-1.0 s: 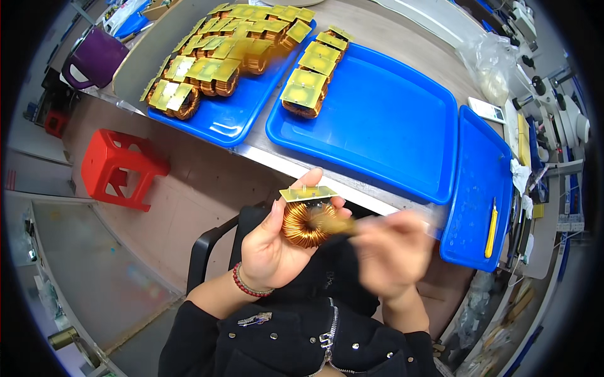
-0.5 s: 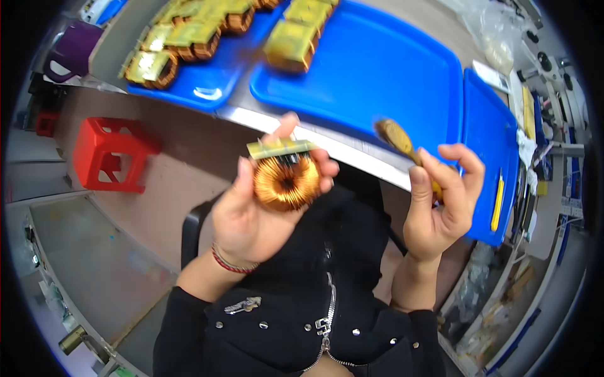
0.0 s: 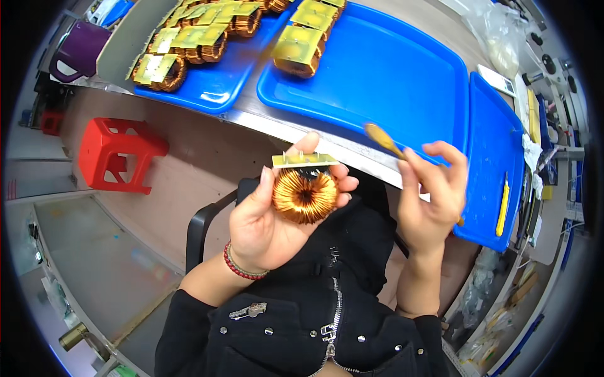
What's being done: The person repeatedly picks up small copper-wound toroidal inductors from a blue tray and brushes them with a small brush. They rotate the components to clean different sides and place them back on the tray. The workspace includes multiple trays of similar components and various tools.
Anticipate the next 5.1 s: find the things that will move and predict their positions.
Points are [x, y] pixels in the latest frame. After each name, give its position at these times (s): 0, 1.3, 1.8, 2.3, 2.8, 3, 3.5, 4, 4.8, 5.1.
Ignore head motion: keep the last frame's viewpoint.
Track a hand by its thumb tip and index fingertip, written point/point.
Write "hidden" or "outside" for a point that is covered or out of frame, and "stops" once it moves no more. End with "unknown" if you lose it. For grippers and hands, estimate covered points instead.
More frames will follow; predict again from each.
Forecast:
copper toroidal inductor with yellow base: [305, 188] [309, 195] [318, 204] [314, 208] [319, 205] [324, 203] [333, 191] [317, 191] [314, 191] [341, 196]
small brush with yellow handle: [401, 156] [420, 179] [378, 229] [380, 230] [375, 223] [380, 213] [378, 187] [346, 154] [387, 157] [412, 179]
left hand: [262, 161]/[312, 132] [272, 180]/[293, 147] [284, 164]/[331, 164] [268, 181]/[314, 159] [268, 177]/[309, 152] [289, 166]/[328, 161] [297, 166]/[347, 174] [321, 202]/[280, 173] [309, 219]/[281, 170] [332, 226]/[308, 170]
right hand: [406, 163]/[410, 153] [402, 198]/[422, 170] [337, 227]/[341, 172] [327, 244]/[345, 184] [322, 234]/[342, 175] [319, 241]/[347, 171] [308, 230]/[352, 156] [353, 197]/[307, 178] [376, 179]/[384, 148] [385, 205]/[358, 165]

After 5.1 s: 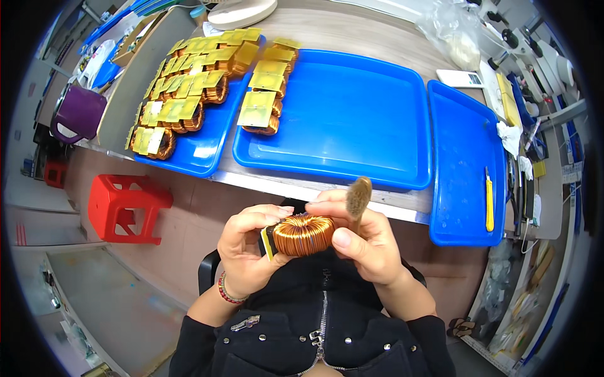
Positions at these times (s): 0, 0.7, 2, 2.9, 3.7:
copper toroidal inductor with yellow base: [299, 236] [254, 148] stops
small brush with yellow handle: [356, 212] [384, 203] [328, 211] [338, 251] [347, 266]
copper toroidal inductor with yellow base: [190, 113] [190, 113] [251, 232] [288, 237] [294, 238]
left hand: [300, 258]/[273, 219] [249, 157]/[255, 138] [259, 248]/[210, 203] [263, 250]/[276, 190] [271, 246]/[276, 207]
right hand: [332, 238]/[311, 209] [350, 218]/[350, 197] [309, 230]/[321, 190] [295, 264]/[312, 193] [292, 267]/[315, 217]

